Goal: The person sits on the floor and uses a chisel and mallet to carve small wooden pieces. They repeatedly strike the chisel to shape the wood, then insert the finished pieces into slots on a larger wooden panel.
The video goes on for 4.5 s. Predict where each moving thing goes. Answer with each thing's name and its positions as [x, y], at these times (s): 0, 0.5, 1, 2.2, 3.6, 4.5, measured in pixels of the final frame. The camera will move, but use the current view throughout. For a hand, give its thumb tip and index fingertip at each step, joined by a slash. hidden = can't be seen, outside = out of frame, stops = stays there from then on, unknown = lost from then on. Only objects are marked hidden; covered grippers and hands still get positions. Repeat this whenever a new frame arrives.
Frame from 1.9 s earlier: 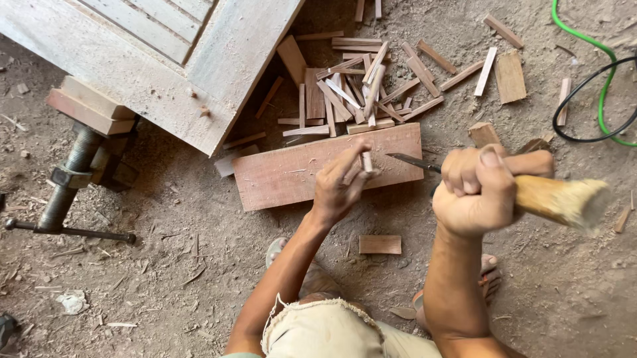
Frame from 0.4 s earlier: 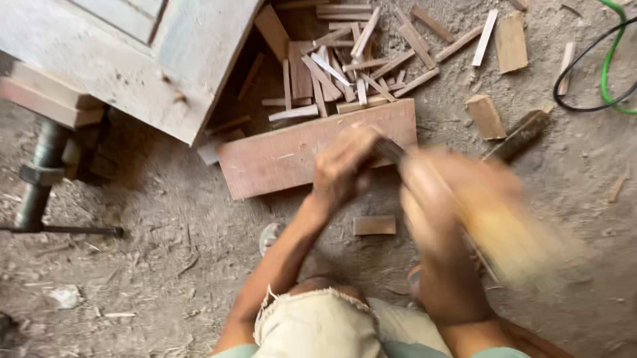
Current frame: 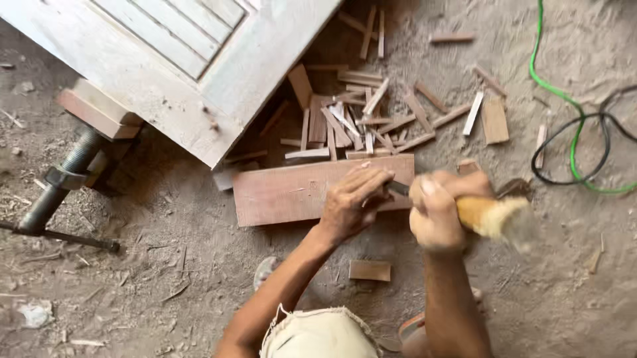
chisel with wooden handle: [470, 211] [477, 169] [528, 217] [546, 302] [469, 152] [587, 178]
small wooden piece: hidden [325, 154] [383, 179] hidden [332, 137] [368, 168]
left hand: [390, 176]/[397, 152] [335, 156]/[328, 137] [379, 182]/[382, 167] [384, 188]/[390, 177] [315, 126]/[314, 115] [375, 176]/[373, 161]
right hand: [432, 172]/[450, 181] [453, 147]/[462, 160] [497, 183]/[507, 198] [447, 188]/[456, 198] [444, 129]/[450, 146] [568, 144]/[571, 151]

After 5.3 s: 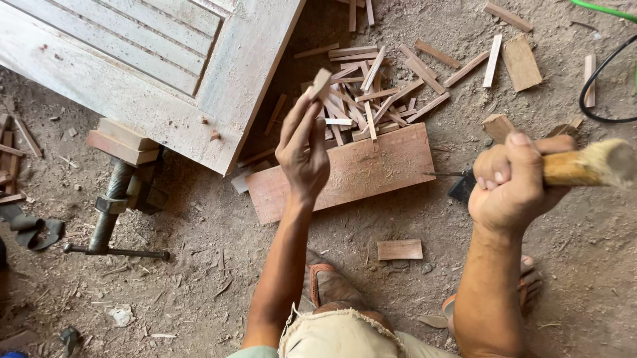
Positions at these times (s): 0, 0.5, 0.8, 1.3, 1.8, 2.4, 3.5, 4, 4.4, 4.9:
chisel with wooden handle: [552, 169] [449, 148] [441, 146] [377, 174] [378, 170] [507, 173] [500, 214] [447, 232] [475, 302] [427, 210]
small flat wooden block: [320, 86] [300, 125] [296, 128] [348, 173] [347, 163] [342, 190] [369, 190] hidden hidden hidden
left hand: [320, 120]/[316, 102] [281, 141]/[287, 128] [282, 148]/[287, 136] [334, 180]/[340, 170] [355, 182]/[349, 152] [355, 189]/[338, 192] [372, 201]/[373, 172] [379, 203]/[377, 175] [381, 202]/[371, 176] [370, 195]/[364, 167]
right hand: [518, 135]/[528, 157] [413, 135]/[423, 159] [407, 135]/[415, 150] [366, 175]/[363, 158] [361, 176]/[361, 160] [472, 149]/[480, 167] [460, 185]/[473, 199] [415, 203]/[441, 215] [405, 246]/[424, 273] [392, 190]/[406, 200]

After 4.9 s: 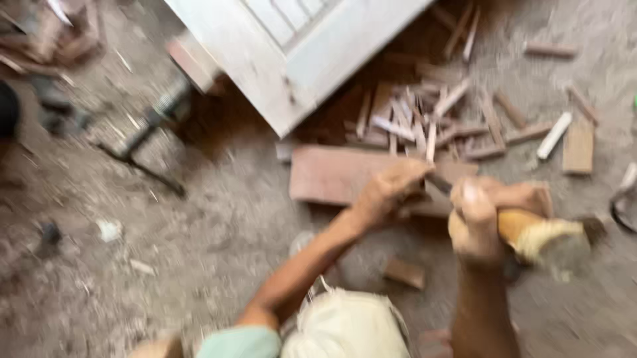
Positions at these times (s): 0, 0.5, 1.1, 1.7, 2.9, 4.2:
chisel with wooden handle: [510, 225] [491, 211] [559, 228] [579, 254] [571, 341] [521, 136]
small flat wooden block: hidden hidden hidden [423, 191] hidden [388, 164]
left hand: [427, 203]/[438, 172] [418, 208]/[437, 176] [401, 184]/[402, 164] [423, 200]/[414, 171] [436, 187]/[457, 172] [373, 155]/[374, 135]
right hand: [479, 197]/[491, 210] [459, 191]/[456, 202] [525, 197]/[535, 209] [539, 216]/[550, 230] [478, 222]/[504, 226] [489, 133]/[497, 152]

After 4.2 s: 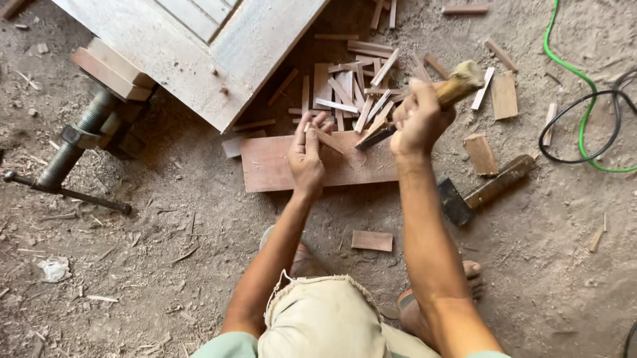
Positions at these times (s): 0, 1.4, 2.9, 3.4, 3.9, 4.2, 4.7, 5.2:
chisel with wooden handle: [441, 94] [461, 185] [484, 170] [444, 176] [440, 128] [441, 141] [489, 131] [433, 124]
small flat wooden block: [329, 141] hidden [384, 145] [388, 149] [392, 153] [394, 155] hidden hidden
left hand: [314, 134]/[311, 114] [379, 165]/[384, 149] [390, 153]/[395, 125] [395, 168]/[396, 140] [386, 158]/[396, 135] [388, 162]/[397, 134] [353, 66]/[357, 55] [339, 74]/[335, 82]
right hand: [414, 96]/[424, 112] [431, 154]/[444, 166] [440, 148]/[456, 157] [422, 142]/[429, 146] [411, 130]/[415, 133] [422, 128]/[426, 137] [466, 111]/[470, 130] [415, 109]/[409, 121]

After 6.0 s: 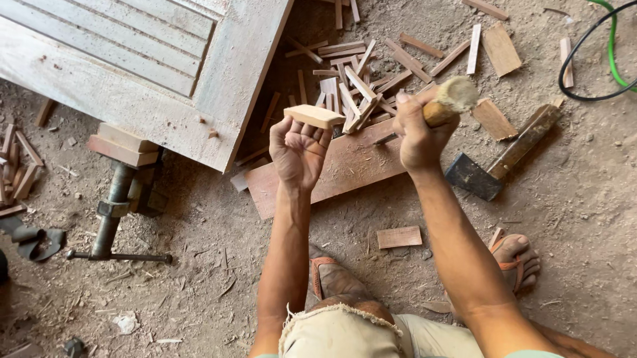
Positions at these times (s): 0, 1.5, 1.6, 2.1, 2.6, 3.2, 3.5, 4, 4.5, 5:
chisel with wooden handle: [438, 110] [424, 131] [413, 128] [421, 154] [405, 154] [455, 132] [467, 155] [427, 171] [421, 167] [454, 120]
small flat wooden block: [315, 116] [332, 143] [331, 142] hidden hidden [311, 151] [336, 159] [321, 159] [308, 159] [294, 159]
left hand: [287, 119]/[309, 104] [360, 165]/[342, 125] [361, 165]/[345, 125] [365, 164]/[359, 136] [368, 177]/[361, 140] [341, 163]/[327, 138] [363, 174]/[350, 143] [371, 169]/[369, 150] [366, 171]/[363, 145] [323, 163]/[313, 144]
right hand: [406, 98]/[411, 116] [389, 114]/[407, 125] [387, 101]/[404, 116] [380, 133]/[405, 139] [368, 148]/[368, 151] [426, 111]/[438, 127] [434, 131]/[449, 145] [397, 148]/[417, 152] [383, 148]/[395, 151] [426, 107]/[438, 127]

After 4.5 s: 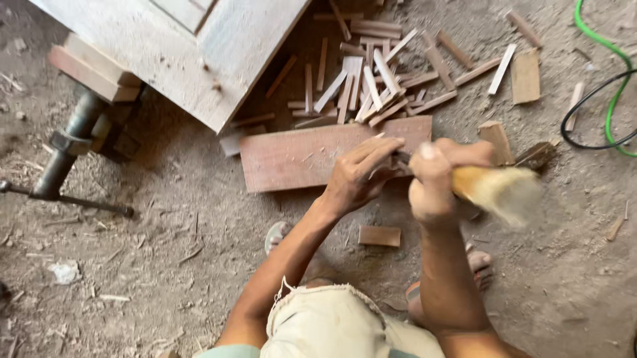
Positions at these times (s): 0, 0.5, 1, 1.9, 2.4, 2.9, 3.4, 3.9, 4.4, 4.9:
chisel with wooden handle: [463, 181] [498, 137] [539, 198] [487, 255] [468, 234] [451, 146] [476, 145] [480, 134] [535, 163] [527, 165]
small flat wooden block: [345, 150] [330, 145] [378, 165] hidden hidden [366, 169] [334, 123] [337, 129] [376, 148] [375, 141]
left hand: [388, 170]/[394, 143] [341, 152]/[334, 129] [385, 175]/[383, 147] [398, 174]/[400, 158] [395, 169]/[398, 150] [377, 161]/[382, 129] [314, 113]/[313, 95] [319, 118]/[317, 98] [382, 155]/[383, 136] [386, 149]/[376, 132]
right hand: [424, 152]/[438, 158] [471, 116]/[478, 140] [500, 162]/[512, 179] [443, 183]/[469, 203] [434, 195]/[436, 207] [426, 123]/[432, 134] [453, 119]/[461, 139] [460, 94]/[462, 110] [507, 123]/[517, 145] [498, 126]/[508, 148]

